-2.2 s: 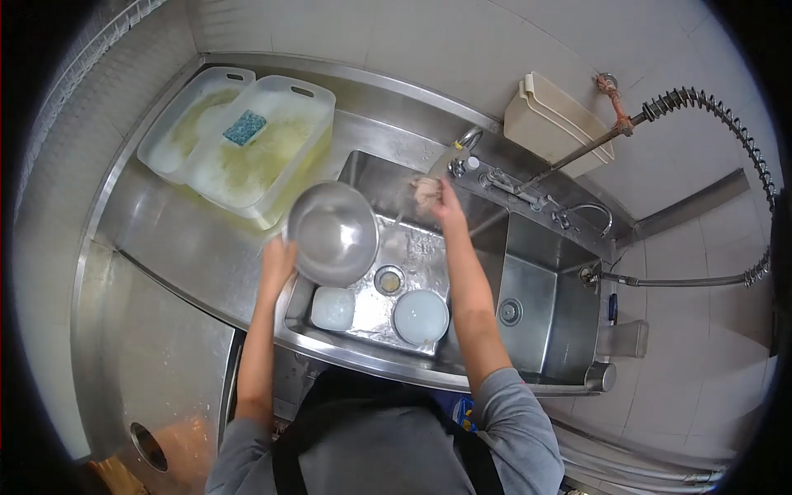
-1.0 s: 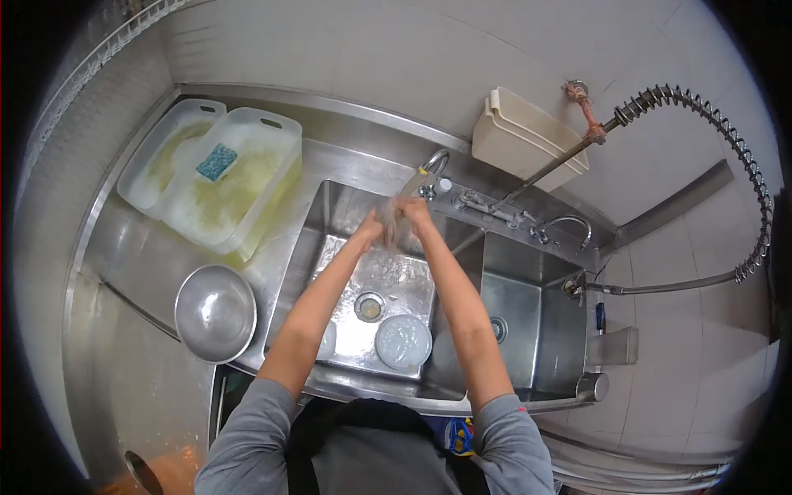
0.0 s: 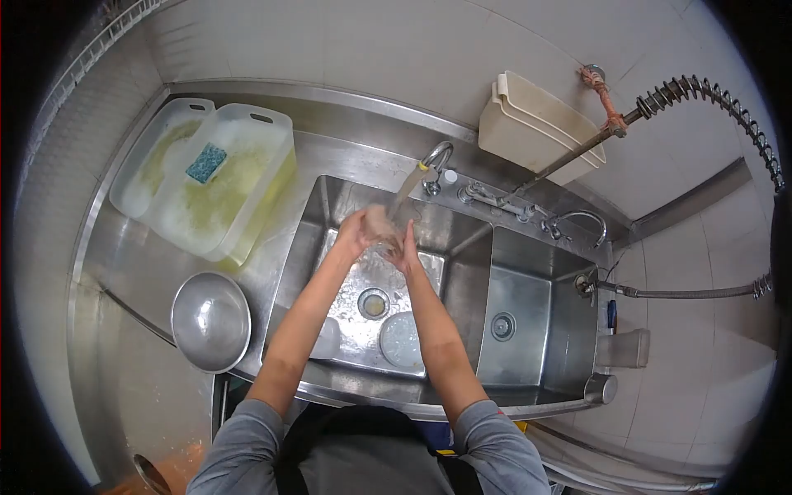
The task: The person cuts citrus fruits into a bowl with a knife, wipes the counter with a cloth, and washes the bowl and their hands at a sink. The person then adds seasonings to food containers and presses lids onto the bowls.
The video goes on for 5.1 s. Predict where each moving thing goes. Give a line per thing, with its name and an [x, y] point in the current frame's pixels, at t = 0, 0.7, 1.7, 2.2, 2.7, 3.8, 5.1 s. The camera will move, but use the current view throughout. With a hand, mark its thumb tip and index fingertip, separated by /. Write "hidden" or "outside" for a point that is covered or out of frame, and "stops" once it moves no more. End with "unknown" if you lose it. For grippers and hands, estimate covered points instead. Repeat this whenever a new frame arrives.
beige cleaning cloth: [382, 230] [382, 243] [394, 241] [380, 230] [356, 243] [365, 234] [401, 227]
left hand: [366, 209]/[376, 210] [381, 226]/[391, 236] [393, 220]/[387, 216] [370, 205]/[376, 206] [360, 227]/[368, 234] [362, 222]/[372, 228] [402, 207]/[402, 207]
right hand: [404, 220]/[386, 226] [386, 217]/[385, 225] [391, 203]/[390, 208] [398, 210]/[373, 217] [352, 213]/[353, 226] [367, 209]/[367, 213] [418, 183]/[433, 184]

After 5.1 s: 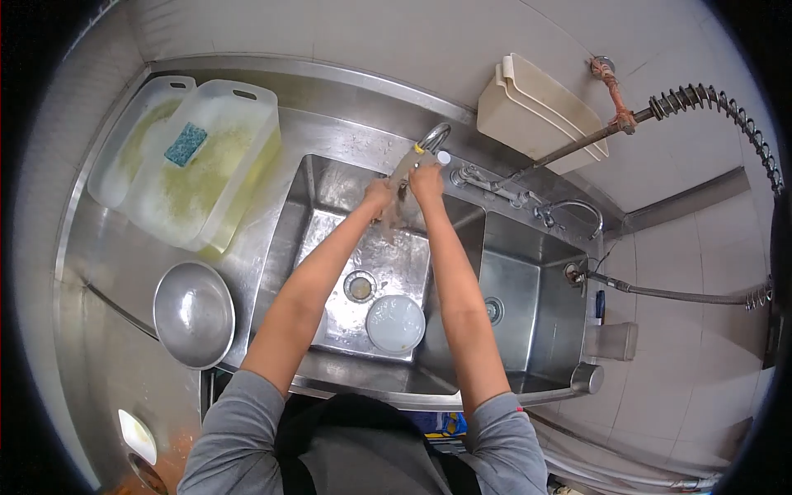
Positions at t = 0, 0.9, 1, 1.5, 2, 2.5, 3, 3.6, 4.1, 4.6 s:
beige cleaning cloth: [391, 210] [352, 226] [350, 227] [371, 246] [372, 255] [361, 302] [364, 295] [392, 304] [351, 368] [400, 357]
left hand: [393, 189]/[393, 189] [338, 209]/[346, 213] [337, 207]/[350, 213] [383, 244]/[374, 245] [352, 227]/[361, 223] [407, 288]/[413, 299] [384, 278]/[380, 274] [333, 249]/[323, 236] [304, 249]/[298, 230] [165, 304]/[143, 284]
right hand: [411, 165]/[426, 166] [358, 230]/[358, 214] [357, 237]/[359, 219] [394, 227]/[372, 225] [407, 236]/[389, 225] [338, 326]/[328, 321] [329, 309]/[319, 302] [387, 296]/[383, 272] [313, 366]/[262, 361] [354, 332]/[347, 311]

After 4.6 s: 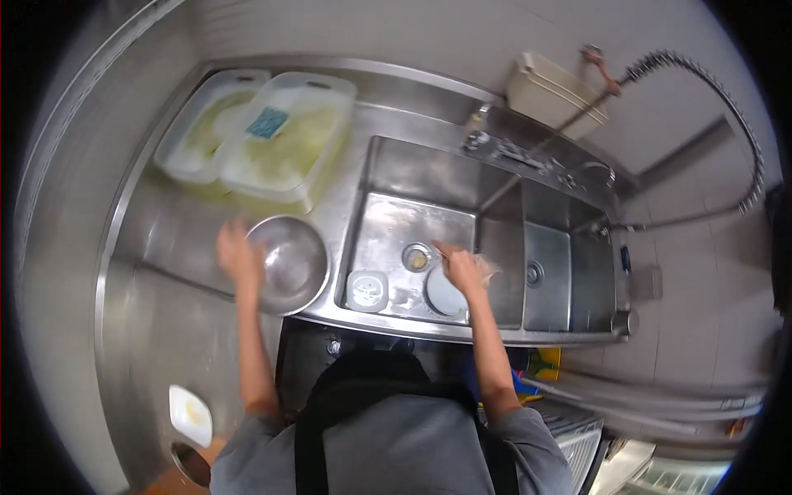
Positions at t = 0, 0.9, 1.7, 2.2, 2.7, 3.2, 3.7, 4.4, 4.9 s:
stainless steel mixing bowl: [285, 264] [483, 237] outside outside outside outside outside outside outside
beige cleaning cloth: [484, 269] [530, 428] outside outside outside outside outside outside outside
left hand: [260, 247]/[240, 226] [454, 258]/[491, 252] outside outside [444, 489]/[442, 485] outside outside outside outside
right hand: [443, 254]/[438, 235] [527, 420]/[538, 408] outside outside outside outside outside outside outside

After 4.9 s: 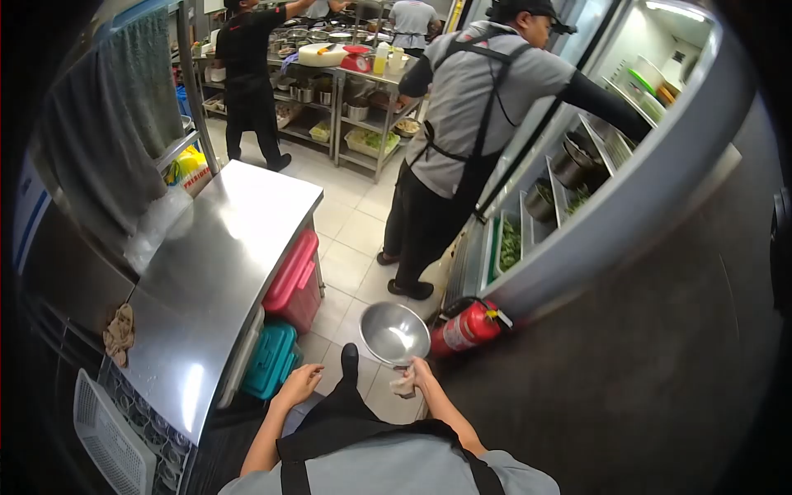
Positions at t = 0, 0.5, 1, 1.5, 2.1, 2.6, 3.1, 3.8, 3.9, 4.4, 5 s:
stainless steel mixing bowl: [395, 334] [366, 187] [356, 128] [362, 125] [328, 110] [292, 86] [204, 81] [169, 84] [156, 85] [153, 81] [162, 75]
beige cleaning cloth: [405, 384] [388, 240] [380, 165] [386, 151] [352, 120] [314, 93] [225, 86] [187, 83] [172, 87] [164, 85] [166, 82]
left hand: [320, 376]/[322, 368] [345, 210]/[346, 202] [339, 163]/[336, 159] [334, 129]/[331, 128] [292, 120]/[286, 123] [247, 93]/[241, 93] [214, 104]/[208, 110] [168, 92]/[165, 95] [159, 101]/[154, 105] [137, 97]/[135, 98] [135, 130]/[135, 133]
right hand: [408, 362]/[404, 361] [386, 208]/[380, 213] [375, 140]/[372, 144] [380, 130]/[379, 134] [343, 110]/[344, 112] [304, 84]/[304, 86] [218, 76]/[217, 79] [178, 77]/[177, 79] [165, 80]/[164, 82] [159, 78]/[160, 77] [164, 74]/[166, 75]

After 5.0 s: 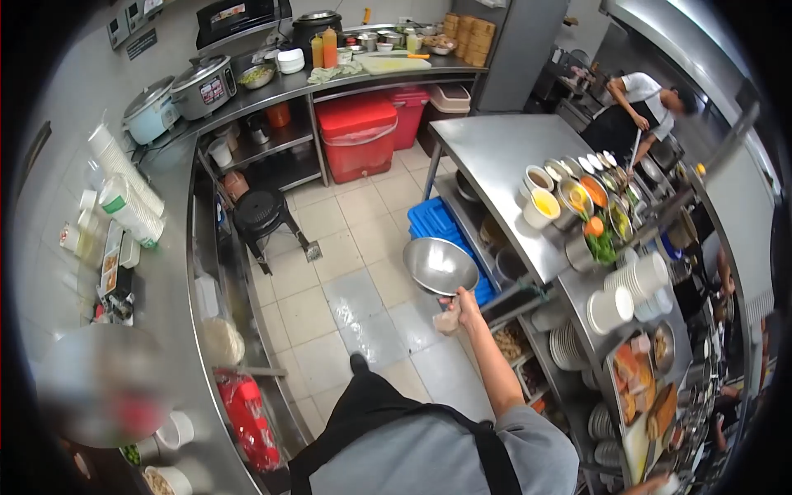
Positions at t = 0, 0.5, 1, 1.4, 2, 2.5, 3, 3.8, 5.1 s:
stainless steel mixing bowl: [441, 266] [457, 183] hidden hidden hidden hidden hidden hidden hidden
beige cleaning cloth: [447, 319] [449, 218] [413, 230] [379, 241] [320, 260] [251, 378] [197, 375] [156, 385] [156, 385]
paper bowl of brown meat and greens: outside outside outside outside outside outside outside outside [201, 493]
squeeze bottle of brown sauce: hidden hidden [106, 377] [106, 377] [106, 377] [106, 377] [106, 377] [106, 377] [82, 388]
left hand: [310, 443]/[308, 444] [294, 276]/[292, 272] [366, 362]/[364, 370] [373, 352]/[375, 359] [304, 298]/[306, 300] [254, 407]/[252, 407] [157, 373]/[158, 375] outside outside
right hand: [456, 287]/[456, 282] [464, 196]/[460, 203] [381, 198]/[381, 207] [378, 200]/[378, 209] [306, 258]/[299, 270] [239, 361]/[232, 364] [179, 386]/[191, 396] [167, 421]/[169, 419] [77, 403]/[68, 391]

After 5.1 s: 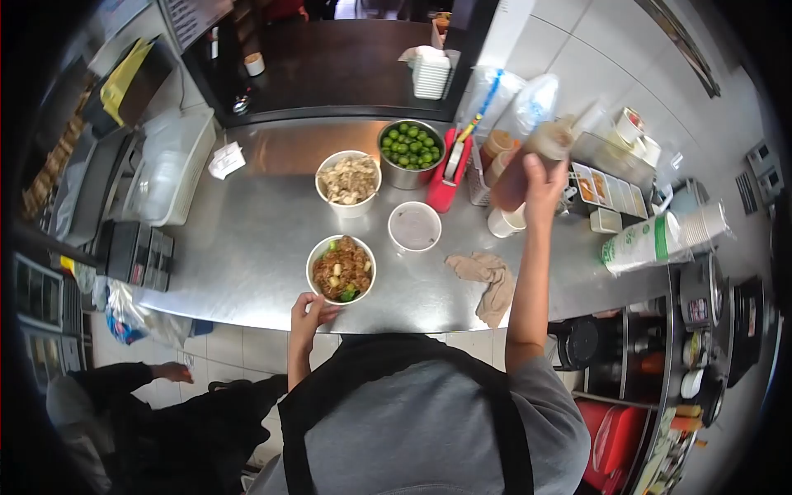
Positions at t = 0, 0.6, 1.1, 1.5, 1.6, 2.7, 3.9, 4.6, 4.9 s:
beige cleaning cloth: [488, 282] [488, 282] [488, 282] [488, 282] [488, 282] [453, 302] [360, 276] [305, 274] [316, 273]
paper bowl of brown meat and greens: [340, 270] [341, 271] [333, 272] [306, 269] [306, 269] [306, 269] [298, 266] [286, 274] [290, 272]
squeeze bottle of brown sauce: [530, 166] [391, 247] [410, 231] [521, 170] [534, 174] [504, 169] stops
left hand: [322, 297]/[320, 299] [320, 297]/[320, 298] [303, 290]/[300, 290] [274, 261]/[267, 253] [296, 258]/[290, 249] [450, 299]/[457, 286] [266, 256]/[266, 253] [262, 246]/[265, 245] [260, 250]/[262, 249]
right hand: [523, 156]/[538, 137] [386, 271]/[373, 242] [400, 258]/[405, 215] [523, 185]/[548, 161] [526, 185]/[550, 163] [458, 296]/[458, 288] [358, 254]/[357, 246] [313, 273]/[305, 276] [324, 271]/[317, 268]

